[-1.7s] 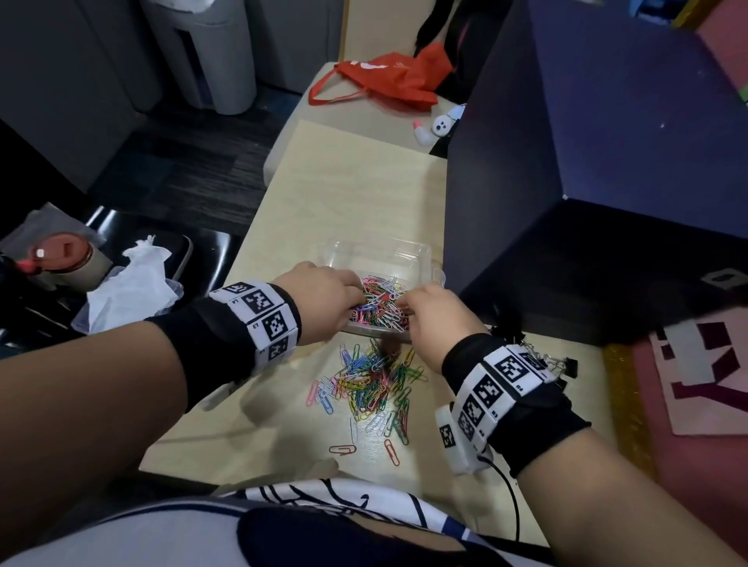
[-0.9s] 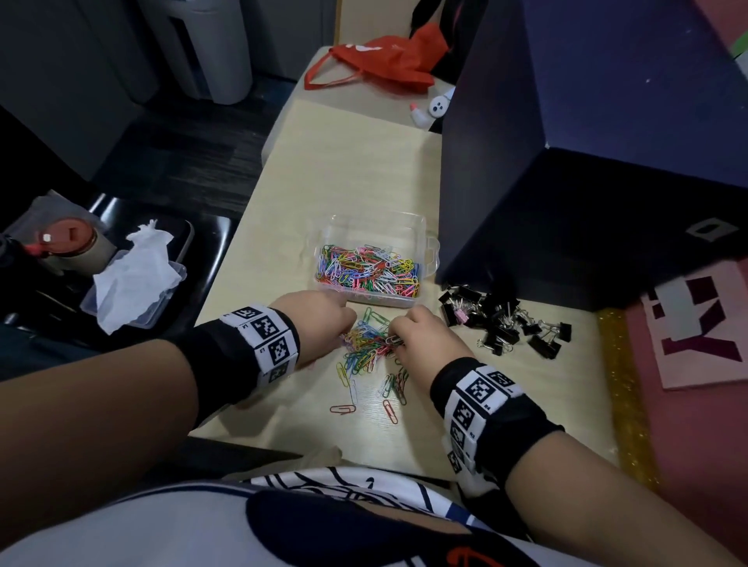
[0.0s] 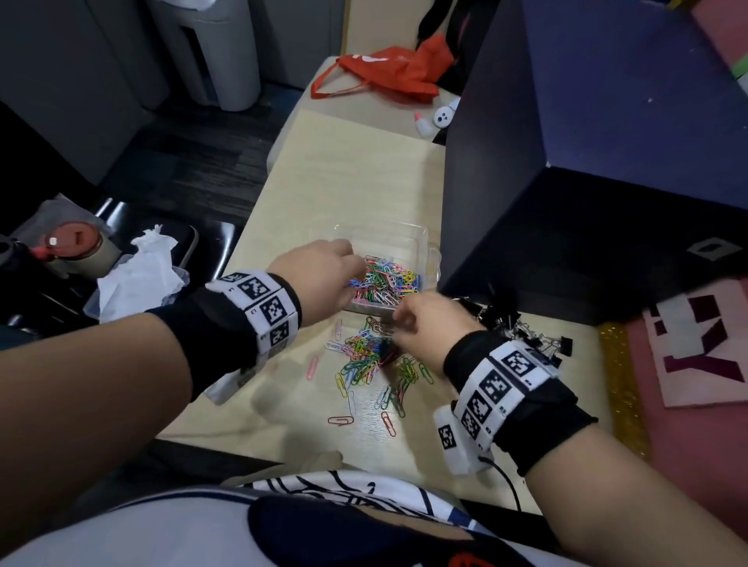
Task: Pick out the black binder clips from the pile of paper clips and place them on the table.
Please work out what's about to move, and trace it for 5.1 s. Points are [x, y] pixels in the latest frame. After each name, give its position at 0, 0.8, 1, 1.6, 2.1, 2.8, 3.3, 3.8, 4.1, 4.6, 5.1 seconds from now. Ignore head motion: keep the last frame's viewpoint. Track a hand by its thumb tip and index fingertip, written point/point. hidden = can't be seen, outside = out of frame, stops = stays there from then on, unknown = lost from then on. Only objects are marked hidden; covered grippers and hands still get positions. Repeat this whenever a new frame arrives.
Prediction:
bunch of colored paper clips: [372, 360] [378, 358] [376, 361] [376, 361] [376, 361] [376, 371] [367, 364] [383, 282] [370, 288] stops
left hand: [357, 287]/[362, 272] [355, 337]/[353, 336] [355, 310]/[355, 308] [361, 305]/[377, 274] [356, 310]/[365, 272] [348, 397]/[383, 322] [332, 351]/[343, 341] [359, 282]/[365, 277] [351, 307]/[362, 294] [325, 343]/[324, 337] [361, 283]/[358, 283]
right hand: [394, 332]/[391, 315] [405, 342]/[391, 342] [400, 307]/[392, 305] [412, 315]/[390, 292] [404, 304]/[391, 286] [388, 427]/[411, 356] [392, 365]/[381, 348] [395, 288]/[395, 269] [377, 346]/[381, 315] [394, 360]/[372, 345] [393, 282]/[391, 268]

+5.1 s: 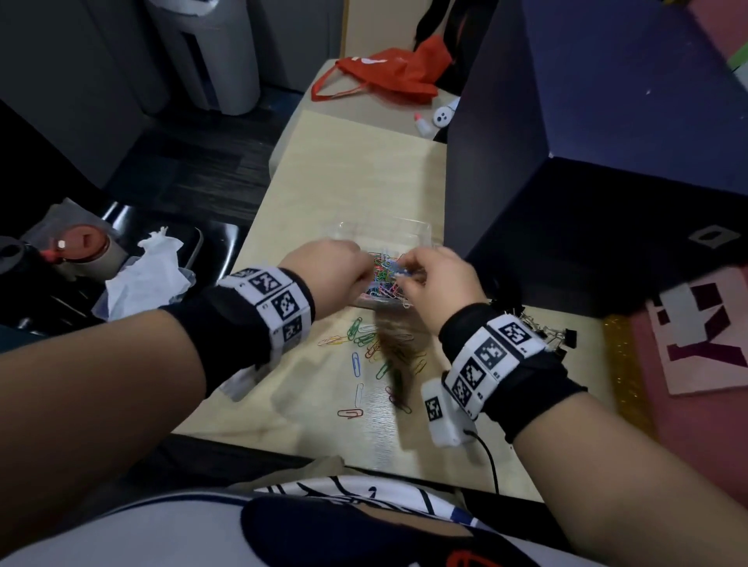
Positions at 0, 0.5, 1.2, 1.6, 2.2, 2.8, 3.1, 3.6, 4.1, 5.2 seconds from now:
left hand: [368, 278]/[365, 278] [351, 342]/[372, 314] [330, 327]/[341, 321] [375, 265]/[370, 262] [321, 331]/[319, 333] [355, 285]/[353, 289] [358, 271]/[363, 270] [339, 327]/[348, 322] [342, 326]/[344, 322] [319, 322]/[314, 324]
right hand: [400, 276]/[397, 263] [399, 402]/[415, 337] [405, 346]/[397, 336] [401, 274]/[404, 255] [358, 364]/[362, 329] [392, 305]/[389, 303] [407, 295]/[402, 283] [400, 357]/[384, 345] [394, 351]/[402, 350] [348, 409]/[338, 367]

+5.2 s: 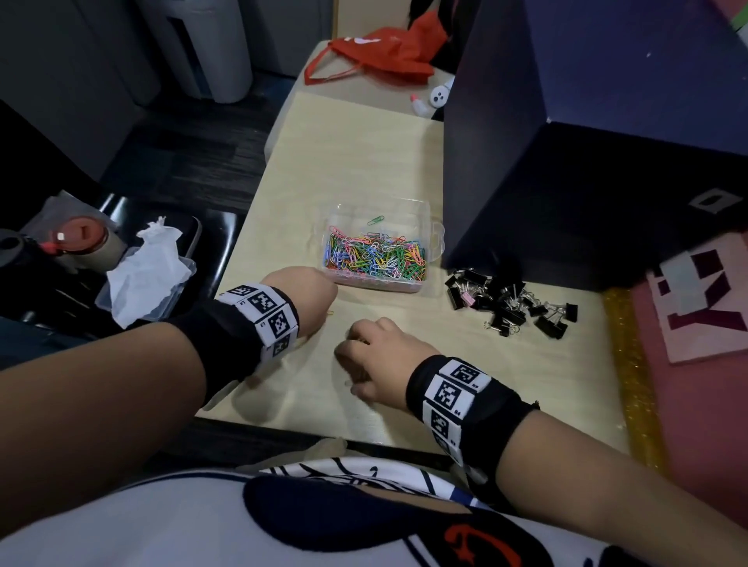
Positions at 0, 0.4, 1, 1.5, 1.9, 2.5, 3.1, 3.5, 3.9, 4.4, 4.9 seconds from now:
transparent plastic box: [378, 244] [378, 244] [378, 243] [372, 243] [359, 282] [362, 302] stops
left hand: [320, 303]/[316, 305] [336, 297]/[332, 303] [337, 268]/[337, 265] [337, 269]/[335, 272] [346, 269]/[344, 268] [317, 285]/[330, 275] [308, 298]/[322, 286] [362, 280]/[360, 274] [364, 292]/[358, 270] [361, 302]/[348, 280] [300, 268]/[331, 268]
right hand: [352, 386]/[341, 346] [404, 333]/[388, 331] [410, 335]/[404, 315] [421, 338]/[419, 339] [415, 312]/[425, 314] [404, 290]/[395, 286] [406, 293]/[389, 280] [407, 292]/[393, 286] [395, 307]/[365, 288] [389, 312]/[361, 289] [415, 295]/[393, 276]

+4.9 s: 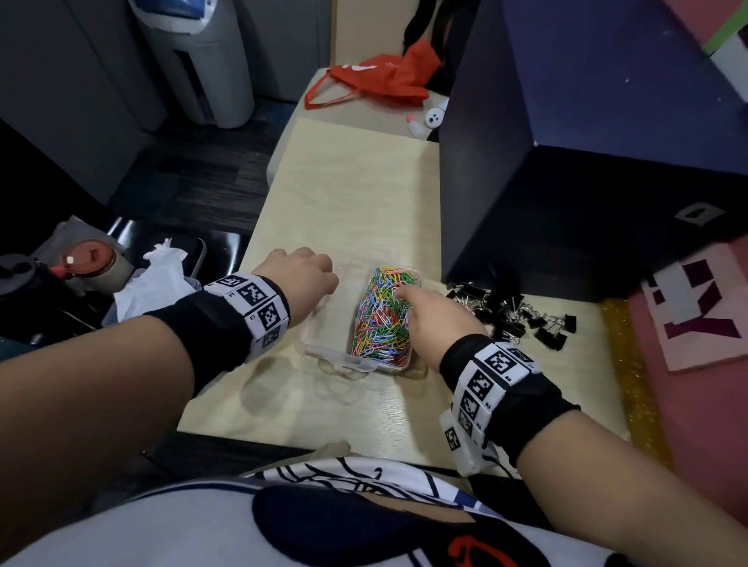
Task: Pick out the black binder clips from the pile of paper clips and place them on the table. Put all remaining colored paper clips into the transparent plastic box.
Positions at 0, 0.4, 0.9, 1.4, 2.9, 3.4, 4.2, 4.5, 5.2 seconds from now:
transparent plastic box: [363, 314] [357, 318] [386, 273] [402, 270] [402, 270] [402, 270] [402, 270] [402, 270] [390, 261]
bunch of black binder clips: [507, 314] [495, 310] [481, 335] [500, 337] [500, 337] [459, 339] [447, 337] [430, 346] [430, 346]
left hand: [304, 286]/[333, 286] [295, 311]/[303, 306] [368, 318]/[358, 301] [410, 361]/[415, 332] [384, 310]/[391, 301] [378, 333]/[391, 330] [391, 324]/[378, 303] [379, 296]/[363, 281] [342, 284]/[335, 247]
right hand: [416, 310]/[394, 291] [472, 312]/[483, 285] [459, 357]/[455, 316] [529, 333]/[545, 308] [443, 294]/[440, 267] [466, 375]/[469, 324] [480, 326]/[484, 319] [440, 294]/[443, 283] [355, 301]/[347, 284]

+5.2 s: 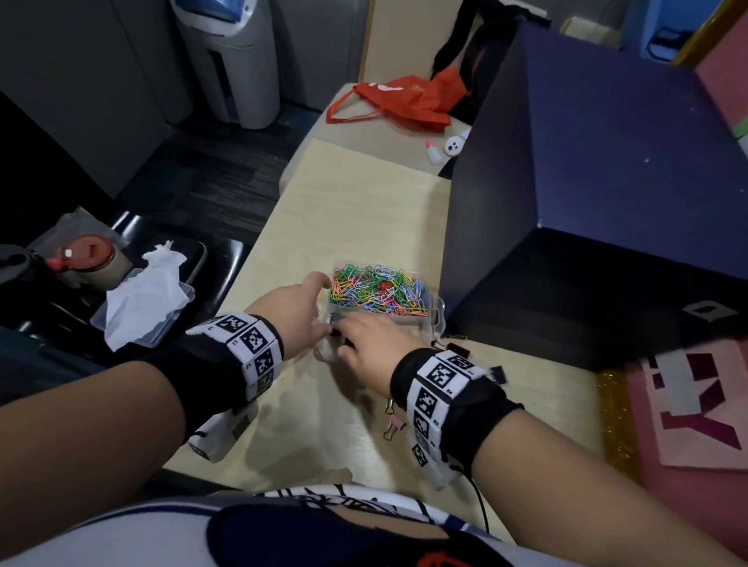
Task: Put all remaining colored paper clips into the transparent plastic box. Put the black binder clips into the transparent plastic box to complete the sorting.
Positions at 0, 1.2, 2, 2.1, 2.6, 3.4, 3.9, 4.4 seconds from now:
bunch of black binder clips: [413, 398] [413, 398] [413, 398] [413, 398] [413, 398] [439, 400] [436, 404] [432, 420]
left hand: [329, 324]/[328, 283] [332, 330]/[334, 306] [332, 327]/[333, 303] [330, 323]/[334, 299] [366, 338]/[367, 315] [362, 417]/[396, 394] [352, 403]/[376, 390] [374, 339]/[384, 323]
right hand: [339, 346]/[335, 324] [307, 370]/[339, 329] [374, 327]/[386, 321] [411, 322]/[414, 320] [448, 382]/[457, 349] [460, 410]/[456, 364] [468, 403]/[464, 391] [423, 348]/[425, 306]

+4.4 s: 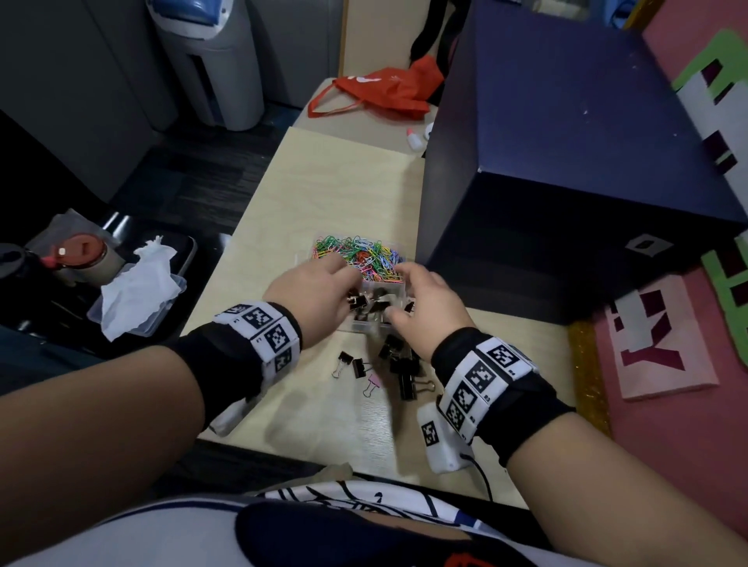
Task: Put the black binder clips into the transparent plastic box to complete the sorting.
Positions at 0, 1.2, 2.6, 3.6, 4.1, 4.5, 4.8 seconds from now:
bunch of black binder clips: [400, 360] [400, 360] [400, 360] [389, 364] [378, 316] [371, 307] [371, 307]
left hand: [348, 298]/[357, 284] [369, 324]/[368, 301] [336, 296]/[335, 280] [381, 371]/[386, 348] [360, 324]/[368, 301] [348, 329]/[356, 319] [369, 384]/[372, 349]
right hand: [394, 304]/[395, 266] [389, 302]/[397, 282] [405, 307]/[413, 295] [427, 369]/[435, 358] [421, 313]/[415, 310] [411, 336]/[414, 301] [398, 351]/[405, 319]

